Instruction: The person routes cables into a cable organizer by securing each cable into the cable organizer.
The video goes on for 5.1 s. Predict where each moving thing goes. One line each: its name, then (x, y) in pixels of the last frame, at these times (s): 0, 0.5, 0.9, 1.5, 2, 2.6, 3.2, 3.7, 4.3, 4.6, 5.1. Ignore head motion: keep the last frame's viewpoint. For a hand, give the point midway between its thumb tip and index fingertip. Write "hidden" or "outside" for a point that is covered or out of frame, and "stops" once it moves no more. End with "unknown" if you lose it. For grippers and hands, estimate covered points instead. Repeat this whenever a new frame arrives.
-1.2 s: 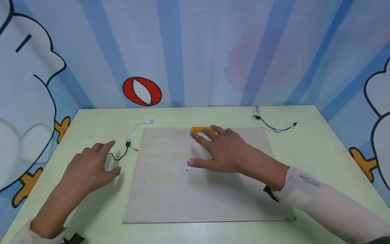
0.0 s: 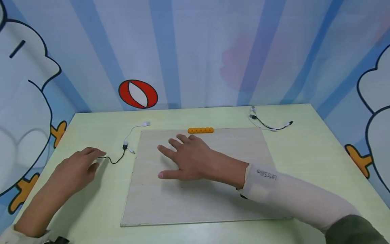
left hand: (109, 158) (108, 159) (108, 159) (108, 158) (107, 159) (104, 158) (103, 158) (104, 158) (104, 159) (103, 159) (100, 161)
right hand: (162, 158) (156, 158) (151, 159) (140, 159) (136, 157) (131, 156) (129, 152) (129, 150) (132, 150) stops

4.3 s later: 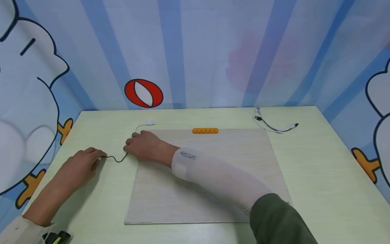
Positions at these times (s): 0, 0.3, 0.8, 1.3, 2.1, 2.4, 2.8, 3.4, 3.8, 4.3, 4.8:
black USB cable: (118, 161) (117, 162) (115, 161) (113, 154) (121, 151) (127, 149) (132, 149) (144, 149) (150, 149) (158, 147) (164, 147)
left hand: (109, 157) (108, 157) (106, 159) (104, 160) (112, 158) (116, 157) (125, 159) (136, 160) (142, 162) (149, 163) (155, 164)
right hand: (136, 149) (138, 149) (137, 149) (136, 145) (143, 138) (146, 136) (151, 134) (160, 134) (165, 133) (171, 131) (178, 130)

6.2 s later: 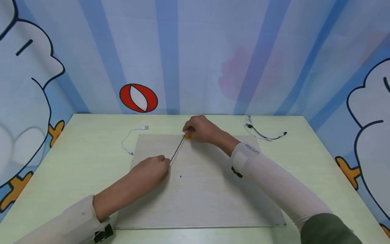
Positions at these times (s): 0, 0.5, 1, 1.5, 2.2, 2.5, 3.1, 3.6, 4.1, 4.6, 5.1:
black USB cable: (178, 148) (182, 147) (187, 147) (189, 146) stops
left hand: (167, 166) (172, 167) (178, 168) (181, 167) (181, 170) stops

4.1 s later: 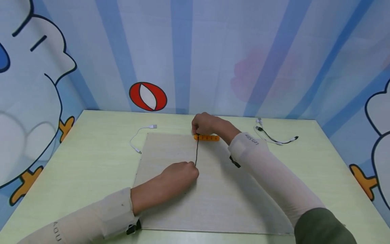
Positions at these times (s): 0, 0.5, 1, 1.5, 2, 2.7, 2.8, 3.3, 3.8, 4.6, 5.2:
black USB cable: (197, 150) (197, 151) (198, 151) (198, 152) (197, 153) (194, 154) (193, 155) (190, 156) stops
left hand: (189, 172) (190, 173) (189, 171) (186, 171) (183, 171) (176, 168) (175, 168) (167, 168) (154, 165) (144, 156) (141, 154)
right hand: (196, 132) (196, 132) (195, 132) (195, 131) (193, 129) (192, 129) (192, 129) (191, 129) (184, 128) (175, 129) (170, 130)

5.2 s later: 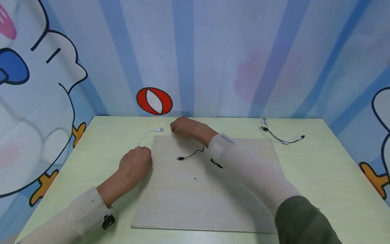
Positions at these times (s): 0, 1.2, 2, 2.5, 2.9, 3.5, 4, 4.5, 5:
white USB cable: (144, 138) (144, 138) (147, 137) (149, 139) (149, 139) (156, 138) (171, 141) (189, 146) (200, 151)
left hand: (149, 156) (148, 155) (144, 154) (141, 151) (141, 150) (146, 149) (157, 155) (181, 163) (190, 166)
right hand: (176, 132) (164, 130) (165, 131) (166, 131) (166, 132) (173, 126) (185, 126) (195, 129) (203, 131)

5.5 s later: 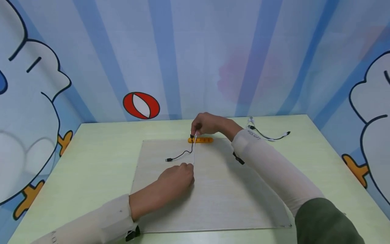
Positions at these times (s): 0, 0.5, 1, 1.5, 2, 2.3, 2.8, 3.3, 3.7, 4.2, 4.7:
left hand: (188, 174) (192, 173) (194, 173) (195, 173) (195, 173) (194, 174) (193, 174) (192, 174) (193, 174) (195, 175) (198, 172)

